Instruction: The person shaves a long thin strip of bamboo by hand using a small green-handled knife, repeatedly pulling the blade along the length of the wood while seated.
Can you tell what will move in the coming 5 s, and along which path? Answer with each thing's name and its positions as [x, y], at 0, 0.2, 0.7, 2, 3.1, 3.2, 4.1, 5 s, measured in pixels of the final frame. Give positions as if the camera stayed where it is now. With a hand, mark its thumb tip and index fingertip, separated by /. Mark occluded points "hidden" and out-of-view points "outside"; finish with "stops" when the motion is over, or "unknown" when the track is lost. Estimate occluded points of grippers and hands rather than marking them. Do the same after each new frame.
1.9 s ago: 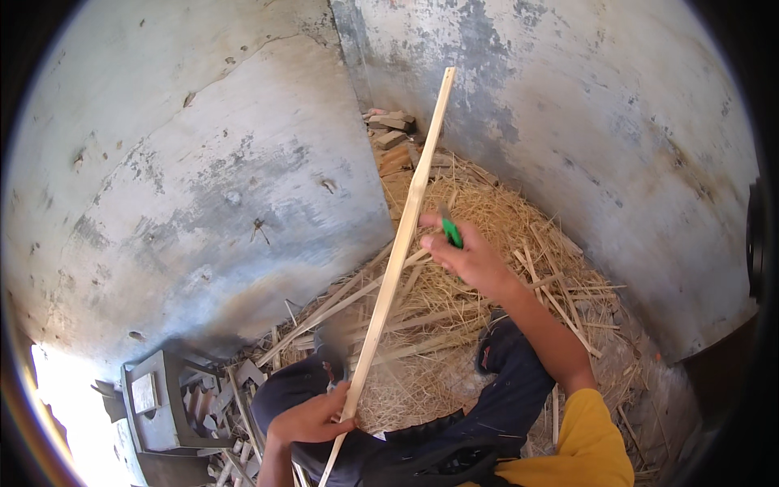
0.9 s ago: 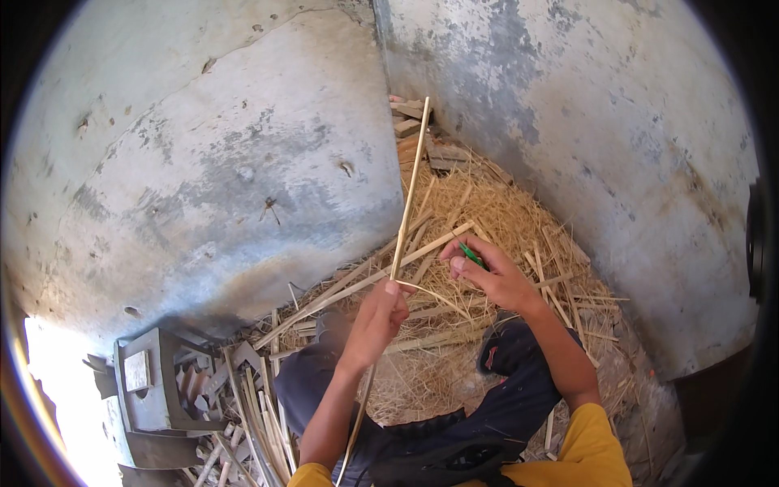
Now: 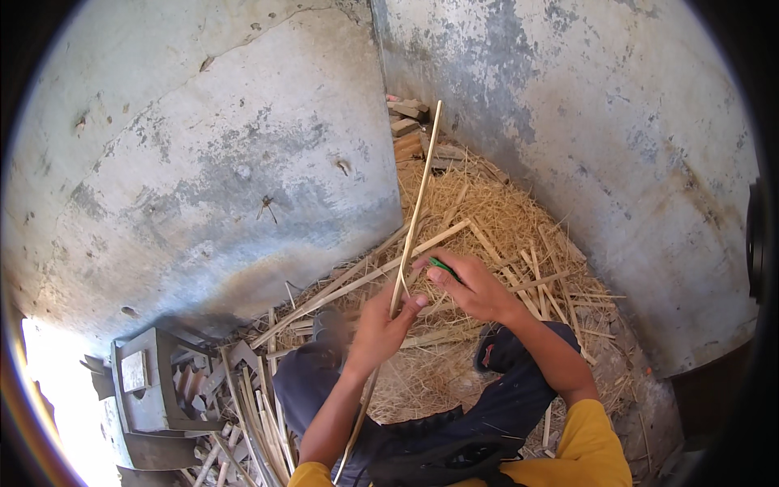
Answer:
green-handled utility knife: [444, 268] [451, 266] [440, 278] [438, 267] [425, 277] [424, 276] [424, 279] [477, 252]
left hand: [423, 297]/[416, 298] [425, 300]/[412, 306] [426, 306]/[411, 285] [398, 274]/[396, 277] [384, 279]/[388, 281] [386, 280]/[388, 282] [398, 291]/[393, 294] [422, 294]/[403, 276]
right hand: [430, 273]/[422, 268] [423, 281]/[422, 269] [416, 288]/[419, 280] [435, 266]/[427, 279] [428, 281]/[428, 287] [426, 281]/[428, 283] [419, 285]/[426, 281] [465, 234]/[453, 230]

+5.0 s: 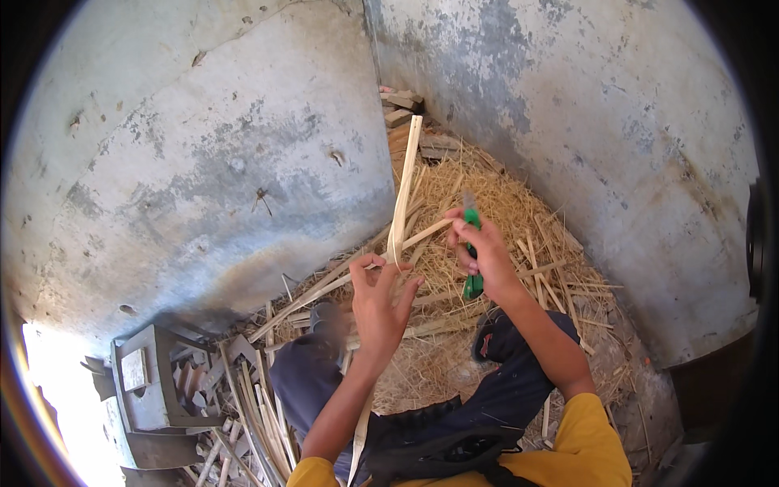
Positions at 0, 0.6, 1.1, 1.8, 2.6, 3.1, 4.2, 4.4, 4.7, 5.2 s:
long bamboo strip: [389, 290] [396, 292] [401, 291] [404, 290] [448, 276] [445, 261] [407, 223] stops
green-handled utility knife: [472, 240] [450, 249] [447, 251] [458, 245] [513, 207] [501, 209] [428, 280] [428, 283] [423, 285] [421, 284]
left hand: [417, 283]/[398, 264] [404, 286]/[388, 258] [411, 287]/[394, 262] [418, 286]/[408, 268] [425, 360]/[420, 351] [432, 328]/[435, 314] [421, 303]/[405, 304] [422, 302]/[407, 307] [420, 296]/[419, 291] [425, 297]/[415, 294]
right hand: [460, 222]/[448, 218] [420, 266]/[426, 244] [416, 267]/[421, 245] [431, 244]/[432, 224] [504, 185]/[494, 169] [473, 201]/[478, 183] [421, 292]/[421, 270] [420, 297]/[419, 274] [420, 298]/[414, 275] [422, 294]/[411, 270]

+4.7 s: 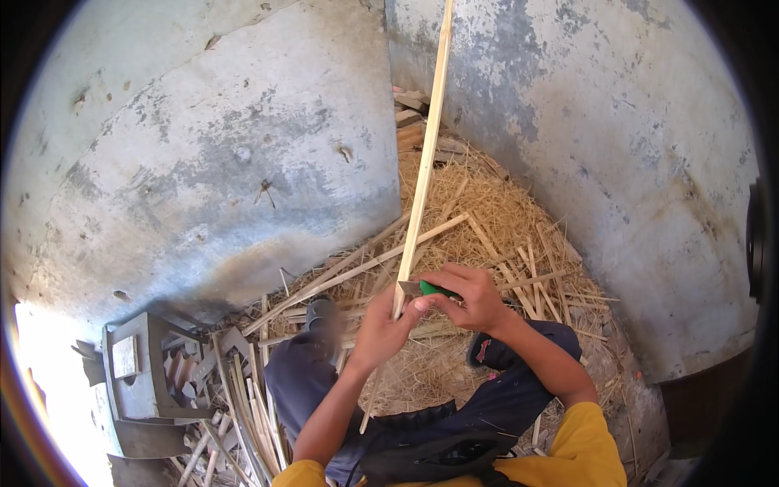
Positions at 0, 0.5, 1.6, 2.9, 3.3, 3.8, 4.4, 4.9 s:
long bamboo strip: [416, 219] [417, 219] [419, 219] [451, 265] [453, 263] [437, 229] [433, 226] [418, 227]
green-handled utility knife: [431, 289] [429, 287] [439, 261] [514, 186] [524, 188] [491, 225] [464, 232] [433, 287]
left hand: [428, 299]/[425, 294] [432, 300]/[421, 297] [432, 302]/[406, 312] [423, 364]/[412, 357] [415, 363]/[405, 361] [427, 301]/[406, 302] [412, 310]/[411, 322] [405, 310]/[415, 318]
right hand: [426, 301]/[422, 277] [429, 297]/[419, 272] [433, 270]/[431, 243] [504, 185]/[507, 174] [517, 178]/[505, 178] [472, 213]/[460, 206] [456, 239]/[448, 238] [425, 298]/[427, 278]

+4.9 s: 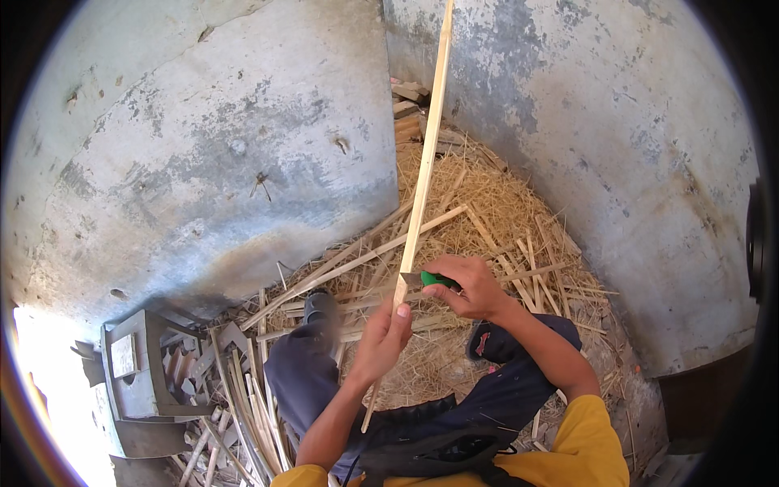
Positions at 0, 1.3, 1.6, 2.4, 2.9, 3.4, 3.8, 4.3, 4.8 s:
long bamboo strip: [416, 219] [413, 223] [413, 243] [429, 284] [437, 263] [442, 273] stops
green-handled utility knife: [432, 280] [441, 239] [449, 221] [495, 172] [527, 189] [521, 181] [508, 179] [518, 179] [511, 181]
left hand: [404, 305]/[414, 312] [401, 311]/[396, 323] [398, 327]/[392, 337] [395, 389]/[384, 391] [401, 372]/[385, 372] [408, 374]/[394, 377] [405, 375]/[395, 380] [402, 374]/[391, 383] [401, 375]/[390, 385]
right hand: [424, 292]/[427, 271] [434, 248]/[436, 231] [444, 226]/[446, 210] [480, 170]/[481, 169] [517, 162]/[507, 162] [497, 174]/[501, 174] [489, 178]/[491, 176] [498, 174]/[497, 173] [498, 173]/[501, 179]

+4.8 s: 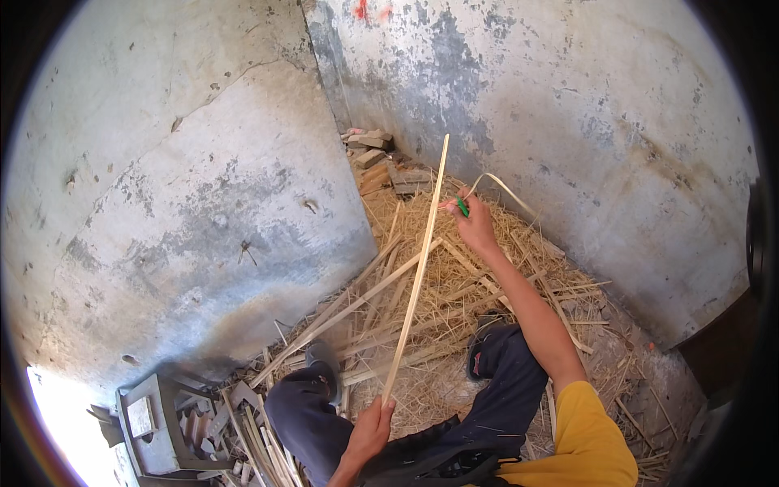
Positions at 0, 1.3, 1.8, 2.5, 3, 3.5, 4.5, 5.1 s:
long bamboo strip: [411, 308] [381, 237] [372, 248] [368, 251] [372, 264] [392, 295] [444, 309] [389, 285]
green-handled utility knife: [463, 207] [435, 215] [397, 303] [390, 304] [395, 285] [424, 222] hidden [483, 192]
left hand: [392, 402]/[385, 413] [373, 322]/[370, 331] [374, 331]/[387, 336] [371, 336]/[372, 344] [374, 345]/[373, 352] [385, 391]/[379, 392] [399, 432]/[393, 433] [379, 381]/[366, 387]
right hand: [448, 203]/[453, 207] [433, 218]/[427, 227] [394, 314]/[392, 296] [385, 315]/[383, 297] [390, 291]/[389, 274] [415, 227]/[420, 224] [460, 186]/[460, 192] [462, 186]/[464, 178]

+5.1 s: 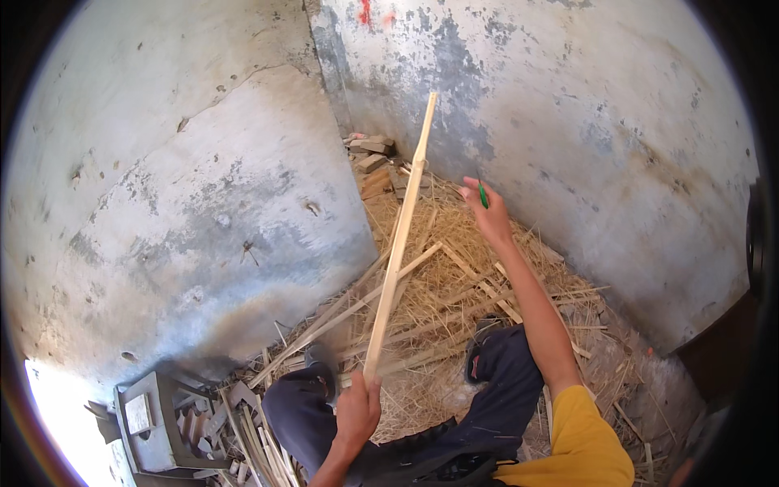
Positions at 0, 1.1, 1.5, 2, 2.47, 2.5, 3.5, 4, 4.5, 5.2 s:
long bamboo strip: [389, 286] [405, 299] [413, 299] [408, 294] [381, 299] [381, 300] [436, 294] [404, 282] [420, 275] [382, 250]
green-handled utility knife: [483, 196] [474, 201] [478, 199] [463, 212] [430, 254] [432, 254] [475, 224] [446, 246] [467, 223] [401, 305]
left hand: [378, 380]/[365, 387] [389, 391]/[374, 396] [393, 394]/[379, 400] [377, 369]/[370, 352] [386, 307]/[399, 300] [385, 307]/[399, 301] [407, 407]/[415, 399] [411, 338]/[399, 330] [409, 343]/[409, 333] [384, 326]/[390, 332]
right hand: [463, 190]/[465, 182] [456, 197]/[456, 198] [458, 193]/[455, 196] [435, 211]/[435, 213] [405, 258]/[404, 253] [407, 257]/[404, 253] [466, 193]/[453, 183] [418, 241]/[416, 226] [446, 208]/[444, 200] [395, 316]/[393, 298]

